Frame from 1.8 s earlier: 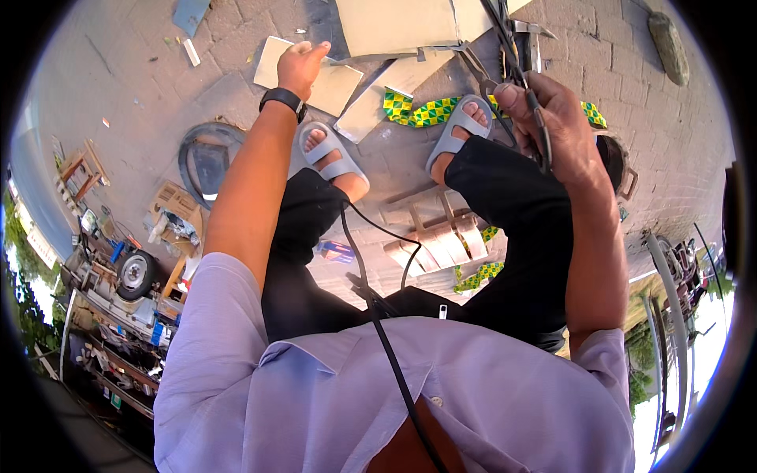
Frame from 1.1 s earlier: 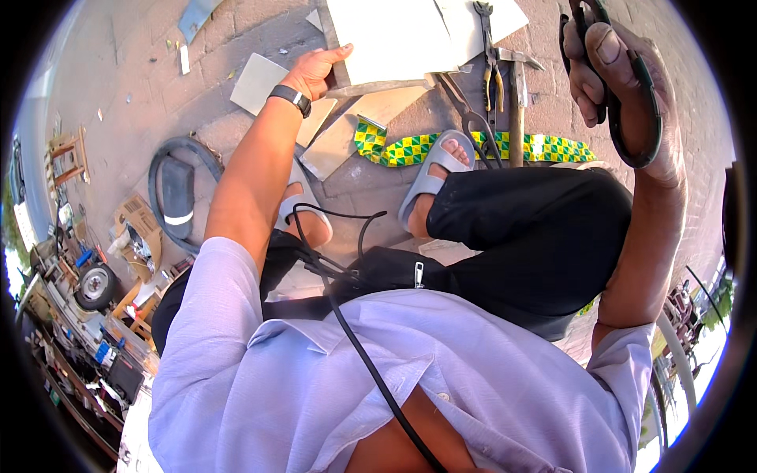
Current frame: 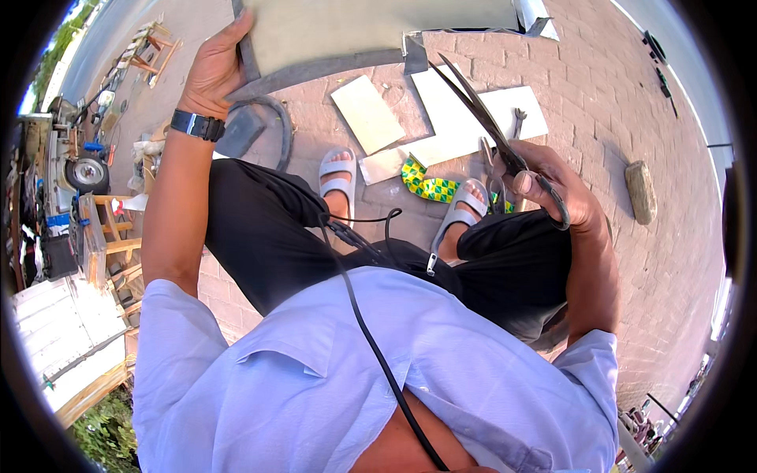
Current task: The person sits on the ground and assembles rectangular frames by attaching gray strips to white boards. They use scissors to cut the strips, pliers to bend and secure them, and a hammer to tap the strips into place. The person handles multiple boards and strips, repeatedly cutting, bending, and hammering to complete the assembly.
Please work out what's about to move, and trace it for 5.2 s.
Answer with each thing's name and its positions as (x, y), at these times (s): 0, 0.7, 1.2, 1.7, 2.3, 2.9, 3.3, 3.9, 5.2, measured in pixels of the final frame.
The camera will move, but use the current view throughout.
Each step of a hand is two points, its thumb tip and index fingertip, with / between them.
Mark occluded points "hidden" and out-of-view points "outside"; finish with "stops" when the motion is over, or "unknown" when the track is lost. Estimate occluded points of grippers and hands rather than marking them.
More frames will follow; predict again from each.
beige panel with gray edge strips: (355, 21) (379, 52) (376, 61) (371, 63) (373, 67) (374, 70) (372, 70) (384, 70) (376, 66)
black-handled scissors: (497, 136) (466, 125) (458, 126) (454, 126) (453, 132) (453, 134) (450, 133) (451, 130) (441, 124)
left hand: (234, 17)/(265, 9) (263, 28)/(295, 26) (258, 33)/(291, 31) (272, 33)/(295, 34) (280, 34)/(303, 34) (276, 32)/(298, 28) (274, 39)/(296, 38) (280, 42)/(307, 44) (267, 44)/(291, 44)
right hand: (518, 180)/(508, 180) (475, 152)/(468, 158) (473, 155)/(455, 145) (459, 157)/(453, 142) (444, 177)/(448, 159) (456, 172)/(451, 163) (455, 170)/(448, 164) (451, 169)/(444, 153) (440, 161)/(434, 148)

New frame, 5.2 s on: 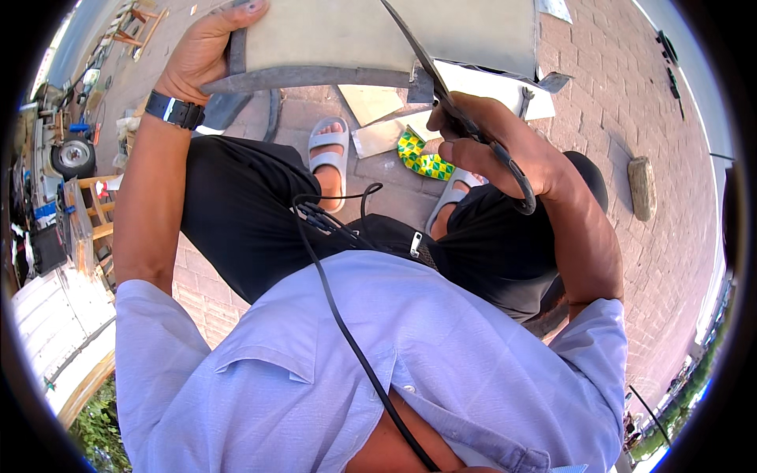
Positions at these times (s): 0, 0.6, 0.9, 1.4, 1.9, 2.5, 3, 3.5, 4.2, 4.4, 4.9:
beige panel with gray edge strips: (376, 32) (368, 26) (347, 10) (352, 1) outside outside outside (452, 21) (439, 32) (437, 22) outside
black-handled scissors: (450, 104) (440, 102) (453, 119) (447, 127) (441, 120) stops
left hand: (246, 7)/(275, 6) (252, 4)/(281, 6) outside outside outside outside outside outside outside outside outside
right hand: (447, 149)/(440, 131) (441, 144)/(439, 134) (460, 158)/(477, 162) (447, 146)/(465, 141) (442, 41)/(414, 43) (482, 46)/(453, 47) (510, 59)/(471, 36) (492, 105)/(446, 63) (474, 89)/(445, 98) (477, 72)/(445, 71) (504, 40)/(460, 41)

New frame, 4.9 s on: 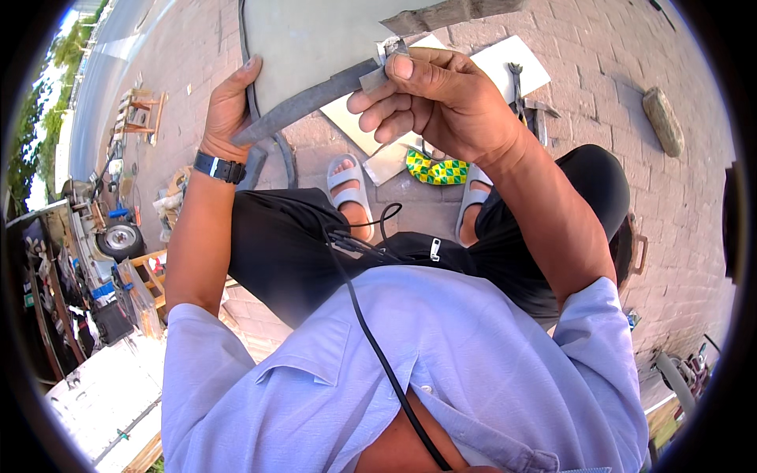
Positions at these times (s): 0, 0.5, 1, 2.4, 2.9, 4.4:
beige panel with gray edge strips: (337, 33) (371, 46) (320, 28) (409, 109) (392, 126) (371, 114)
left hand: (251, 58)/(279, 51) (251, 55)/(287, 45) (256, 51)/(287, 43) (401, 140)/(414, 146) (386, 156)/(394, 165) (359, 100)/(352, 95)
right hand: (396, 58)/(366, 77) (405, 88)/(368, 87) (406, 44)/(374, 49) (414, 122)/(426, 130) (393, 136)/(406, 135) (369, 142)/(379, 141)

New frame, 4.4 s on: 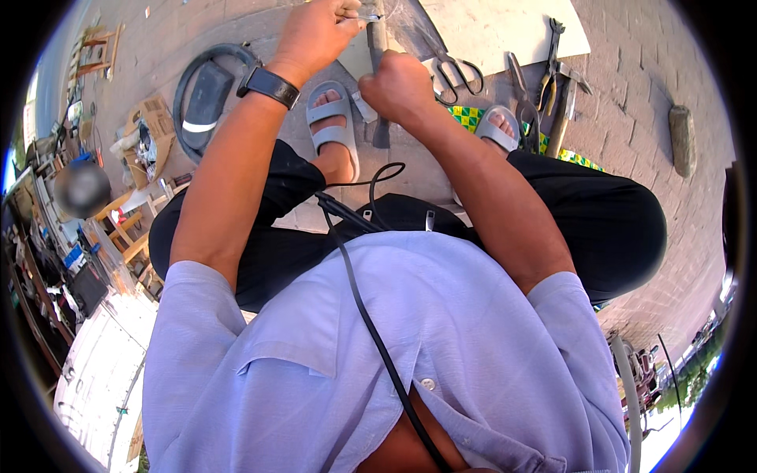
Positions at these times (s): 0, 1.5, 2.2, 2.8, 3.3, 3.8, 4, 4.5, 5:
beige panel with gray edge strips: (377, 41) (381, 37) (386, 30) (385, 34) (366, 27) (366, 32) (364, 31) (365, 35) (368, 36)
long-handled metal tin snips: (525, 104) (525, 104) (521, 105) (516, 36) (366, 106) (385, 66) (394, 74) (364, 44) (363, 31)
left hand: (364, 22)/(354, 14) (393, 53)/(377, 55) (420, 54)/(398, 52) (419, 45)/(403, 43) (390, 46)/(379, 47) (383, 52)/(372, 56) (387, 53)/(373, 52) (390, 54)/(376, 51) (392, 58)/(376, 50)
right hand: (369, 78)/(382, 76) (471, 92)/(480, 80) (531, 144)/(548, 137) (560, 102)/(546, 91) (487, 161)/(466, 145) (507, 147)/(471, 127) (504, 154)/(471, 140) (477, 120)/(447, 113) (458, 103)/(431, 114)

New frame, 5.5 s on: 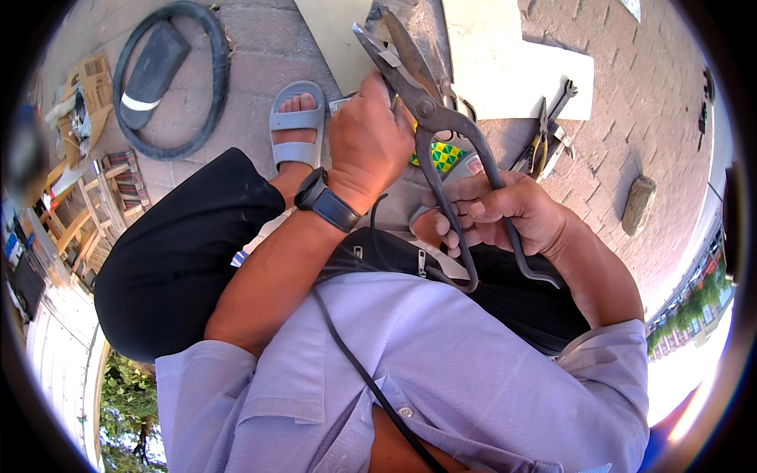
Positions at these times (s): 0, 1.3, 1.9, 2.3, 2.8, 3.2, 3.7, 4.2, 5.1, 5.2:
beige panel with gray edge strips: (384, 59) (394, 54) (392, 52) (393, 47) (392, 48) (395, 48) (392, 51) (402, 55) stops
black-handled scissors: (448, 89) (448, 89) (448, 89) (448, 89) (448, 89) (448, 89) (448, 89) (448, 89) (517, 145) (511, 145)
long-handled metal tin snips: (434, 116) (443, 117) (434, 123) (431, 126) (427, 129) (525, 143) (516, 122) (508, 137) stops
left hand: (405, 102)/(389, 78) (410, 101)/(394, 74) (408, 99)/(392, 85) (414, 99)/(396, 87) (416, 95)/(398, 84) (415, 92)/(395, 79) (413, 94)/(392, 85) (419, 95)/(399, 92) (435, 97)/(418, 84) (434, 97)/(417, 84)
right hand: (478, 210)/(432, 204) (453, 207)/(442, 198) (464, 220)/(466, 214) (471, 210)/(465, 209) (452, 197)/(453, 201) (520, 198)/(502, 177) (516, 156)/(518, 160) (457, 124)/(473, 113) (505, 170)/(536, 161) (504, 172)/(536, 160)

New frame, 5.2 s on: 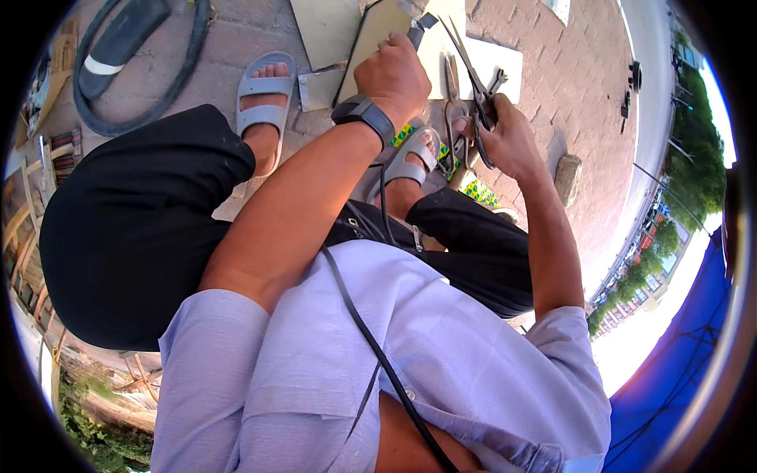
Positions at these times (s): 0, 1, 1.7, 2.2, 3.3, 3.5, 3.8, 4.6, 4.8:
black-handled scissors: (479, 91) (430, 35) (433, 35) (436, 37) (435, 104) (411, 106) (407, 105) (427, 100) (427, 100)
left hand: (409, 64)/(395, 53) (414, 63)/(398, 52) (415, 65)/(400, 52) (413, 66)/(400, 52) (394, 56)/(376, 51) (387, 54)/(370, 50) (381, 55)/(365, 52) (403, 65)/(386, 53) (409, 69)/(392, 52)
right hand: (469, 120)/(491, 114) (440, 89)/(475, 64) (451, 81)/(481, 60) (455, 84)/(478, 65) (421, 115)/(435, 122) (407, 127)/(414, 128) (412, 125)/(411, 124) (409, 21)/(405, 63) (407, 21)/(406, 59)

